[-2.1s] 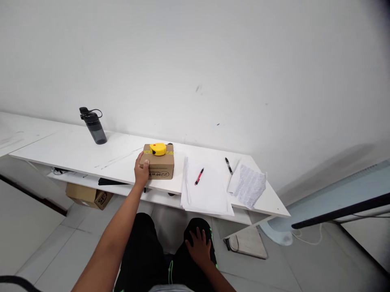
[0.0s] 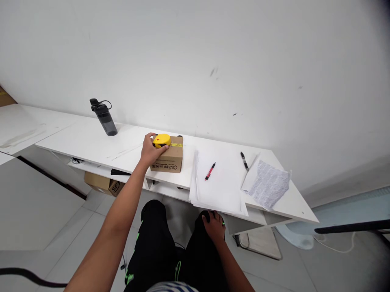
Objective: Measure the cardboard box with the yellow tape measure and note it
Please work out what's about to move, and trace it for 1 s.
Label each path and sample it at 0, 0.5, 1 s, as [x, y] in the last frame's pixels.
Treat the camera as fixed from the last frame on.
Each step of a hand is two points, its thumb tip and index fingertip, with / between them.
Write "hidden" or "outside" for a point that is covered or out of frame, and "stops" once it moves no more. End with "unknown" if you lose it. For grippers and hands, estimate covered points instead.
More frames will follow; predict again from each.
left hand: [167, 147]/[155, 135] [165, 146]/[161, 137] [164, 145]/[168, 137]

